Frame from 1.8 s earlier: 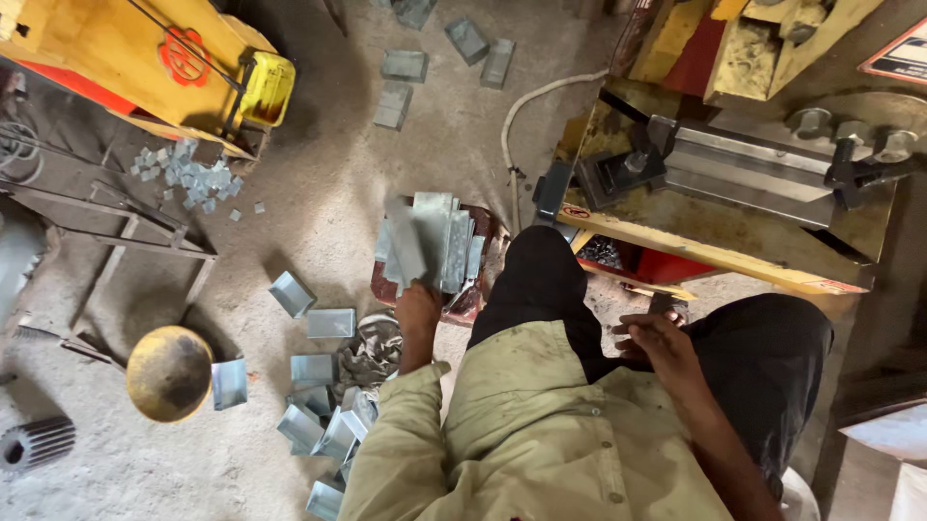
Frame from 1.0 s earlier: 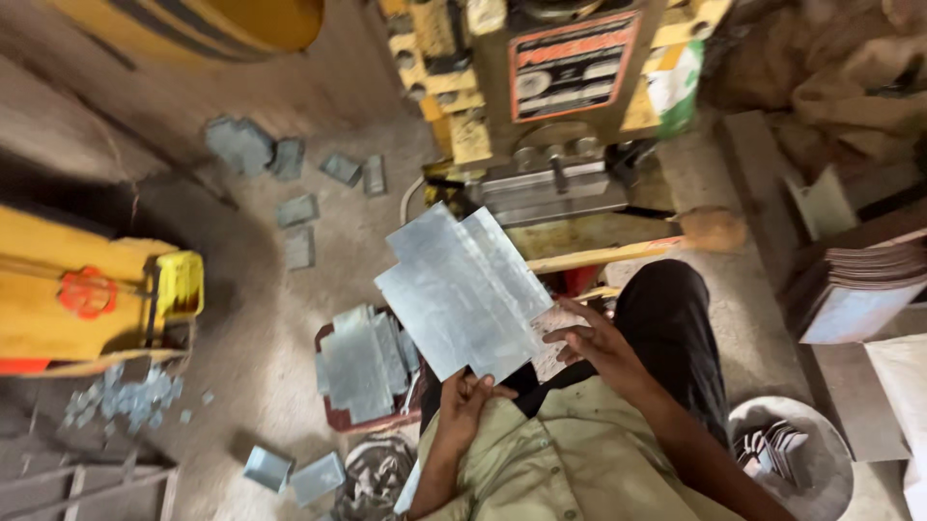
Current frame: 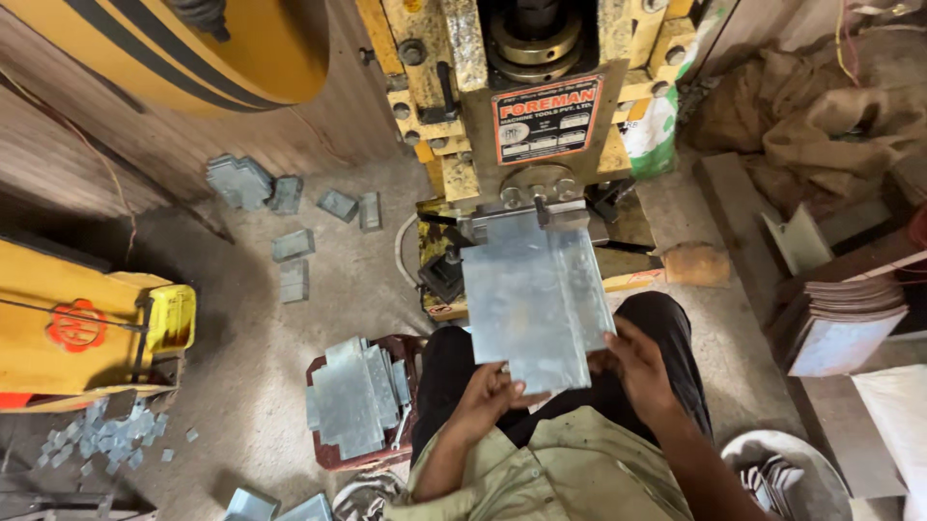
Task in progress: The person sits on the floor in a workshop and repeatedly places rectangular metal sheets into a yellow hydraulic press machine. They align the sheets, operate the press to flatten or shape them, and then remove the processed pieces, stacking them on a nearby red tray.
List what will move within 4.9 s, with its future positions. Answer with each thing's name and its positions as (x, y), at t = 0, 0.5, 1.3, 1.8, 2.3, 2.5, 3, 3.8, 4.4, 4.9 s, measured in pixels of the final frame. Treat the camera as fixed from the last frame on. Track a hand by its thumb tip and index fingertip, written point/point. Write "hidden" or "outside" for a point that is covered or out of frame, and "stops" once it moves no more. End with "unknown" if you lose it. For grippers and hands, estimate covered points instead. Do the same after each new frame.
notched metal sheet folded into a box: (533, 304) (541, 276) (537, 268) (554, 269) (546, 260) (541, 259) (553, 241) (529, 255) (539, 256) (538, 237)
left hand: (520, 384)/(523, 361) (486, 312)/(491, 306) (463, 294)/(512, 305) (524, 301)/(520, 292) (500, 307)/(488, 286) (494, 303)/(487, 281) (458, 295)/(484, 283) (498, 302)/(484, 280) (530, 345)/(541, 339) (553, 252)/(566, 275)
right hand: (608, 337)/(594, 324) (608, 303)/(608, 276) (596, 245)/(586, 243) (599, 364)/(580, 361) (619, 305)/(619, 276) (620, 286)/(610, 268) (665, 253)/(629, 244) (558, 300)/(558, 292) (568, 293)/(569, 293) (618, 282)/(595, 282)

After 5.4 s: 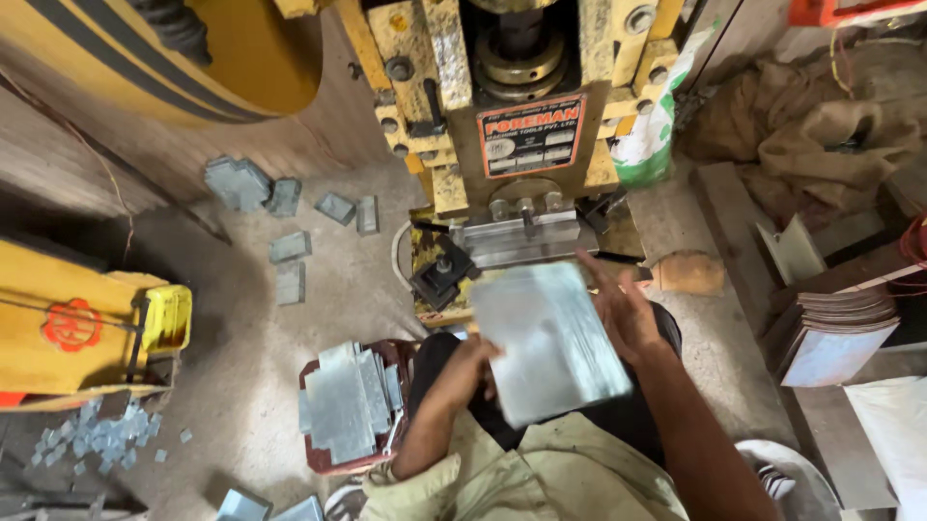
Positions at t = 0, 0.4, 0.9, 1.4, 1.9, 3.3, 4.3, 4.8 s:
notched metal sheet folded into a box: (547, 340) (527, 258) (530, 246) (532, 246) (549, 282) outside stops
notched metal sheet folded into a box: (340, 401) (340, 401) (340, 401) (340, 401) (340, 401) (314, 400) (329, 401) (325, 405)
left hand: (499, 345)/(505, 355) (498, 324)/(470, 278) (485, 289)/(467, 258) (493, 282)/(462, 260) (482, 331)/(490, 326) (370, 433)/(312, 433) (357, 448)/(307, 445) (343, 433)/(287, 446)
right hand: (617, 277)/(576, 259) (551, 298)/(583, 263) (561, 282)/(586, 247) (560, 272)/(601, 232) (595, 278)/(598, 269) (494, 394)/(488, 388) (489, 392)/(485, 386) (496, 392)/(492, 387)

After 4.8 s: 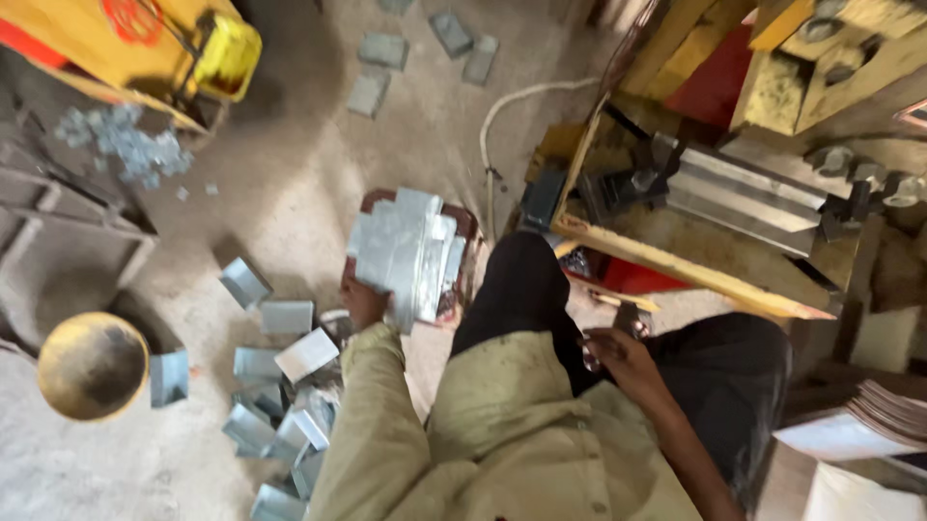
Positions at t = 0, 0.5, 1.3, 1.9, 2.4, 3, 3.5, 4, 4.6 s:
notched metal sheet folded into a box: (400, 256) (399, 269) (410, 239) (536, 284) (725, 318) (750, 274) (752, 272) (760, 255) (721, 257)
left hand: (397, 286)/(341, 270) (378, 292)/(346, 282) (387, 251)/(381, 249) (547, 297)/(570, 307) (661, 285)/(659, 271) (662, 273)/(667, 265) (647, 247)/(665, 269) (688, 279)/(710, 272) (643, 268)/(634, 263)
right hand: (593, 346)/(586, 336) (569, 353)/(563, 340) (570, 349)/(560, 339) (641, 362)/(626, 347) (740, 374)/(740, 345) (809, 324)/(803, 299) (868, 337)/(813, 300) (847, 307)/(828, 289) (786, 338)/(803, 324)

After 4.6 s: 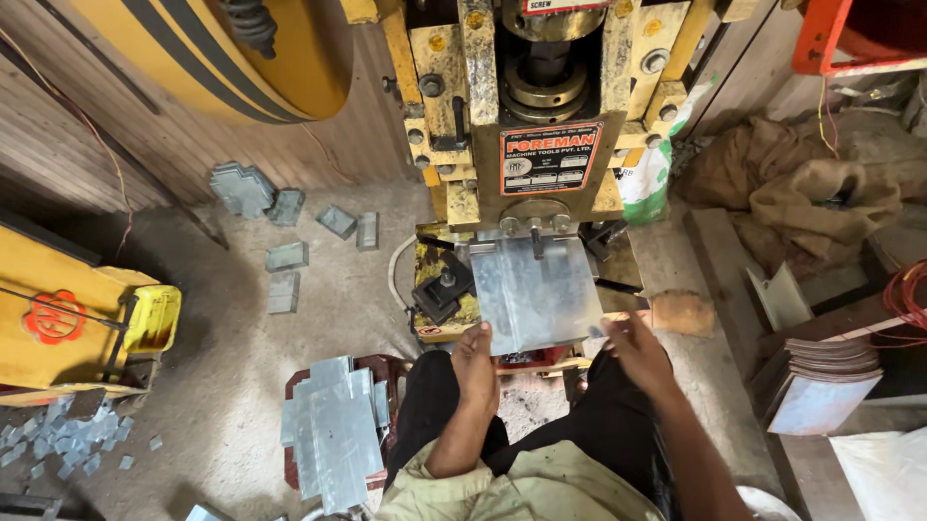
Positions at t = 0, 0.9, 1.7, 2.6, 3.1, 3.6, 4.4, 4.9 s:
notched metal sheet folded into a box: (535, 292) (555, 272) (544, 276) (538, 259) (561, 313) (543, 274) (539, 278) (532, 324)
left hand: (487, 328)/(487, 327) (459, 321)/(489, 310) (502, 320)/(503, 316) (542, 330)/(542, 327) (531, 331)/(537, 347) (513, 320)/(483, 287) (503, 298)/(468, 287) (496, 356)/(496, 345)
right hand: (607, 324)/(618, 308) (656, 296)/(624, 281) (556, 326)/(546, 325) (566, 331)/(588, 305) (646, 298)/(597, 292) (559, 313)/(596, 270) (563, 292)/(608, 255) (609, 305)/(603, 298)

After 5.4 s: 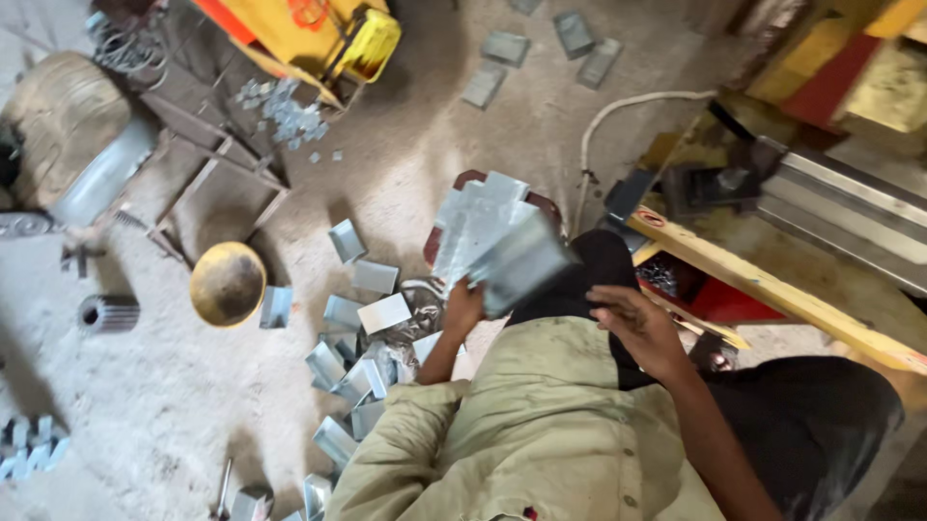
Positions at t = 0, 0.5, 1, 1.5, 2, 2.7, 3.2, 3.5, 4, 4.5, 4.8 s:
notched metal sheet folded into a box: (519, 265) (360, 295) (360, 295) (360, 295) hidden hidden hidden hidden hidden hidden hidden
notched metal sheet folded into a box: (478, 224) (478, 224) (474, 224) (640, 233) (795, 276) (818, 250) (831, 254) (827, 241) (826, 238) (830, 244) (824, 250)
left hand: (484, 278)/(478, 276) (430, 304)/(417, 306) (452, 230)/(449, 225) (564, 226)/(560, 212) (715, 289)/(732, 286) (749, 247)/(754, 258) (728, 206)/(762, 235) (734, 208)/(760, 212) (773, 287)/(771, 240) (743, 257)/(745, 256) (742, 258)/(752, 250)
right hand: (607, 313)/(601, 286) (609, 315)/(601, 305) (658, 333)/(646, 323) (666, 340)/(661, 314) (840, 329)/(887, 323) (915, 304)/outside outside outside (735, 388)/(717, 372) (891, 335)/outside (912, 327)/(925, 305)

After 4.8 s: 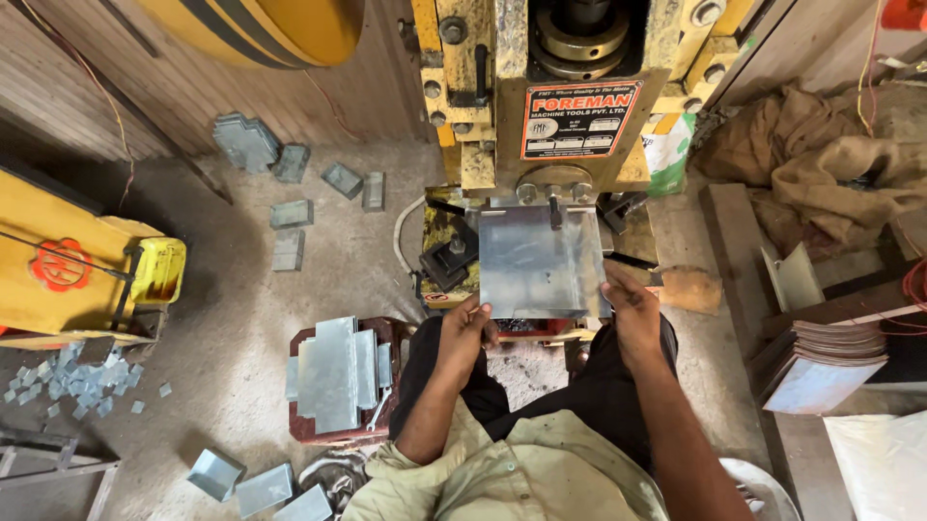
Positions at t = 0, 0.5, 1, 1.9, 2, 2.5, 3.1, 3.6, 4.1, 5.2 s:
notched metal sheet folded into a box: (542, 263) (544, 253) (581, 238) (541, 244) (542, 244) (551, 227) (565, 265) (548, 226) (542, 224) (558, 285)
left hand: (488, 302)/(495, 292) (460, 287)/(493, 293) (500, 292)/(525, 275) (489, 292)/(491, 279) (494, 305)/(508, 298) (549, 241)/(554, 272) (452, 269)/(500, 268) (498, 264)/(489, 241) (492, 265)/(485, 241) (493, 330)/(501, 328)
right hand: (605, 282)/(604, 264) (646, 265)/(611, 253) (630, 256)/(621, 253) (552, 291)/(545, 294) (553, 290)/(547, 292) (589, 287)/(572, 287) (604, 283)/(623, 251) (581, 263)/(609, 224) (580, 260)/(602, 228) (618, 288)/(618, 281)

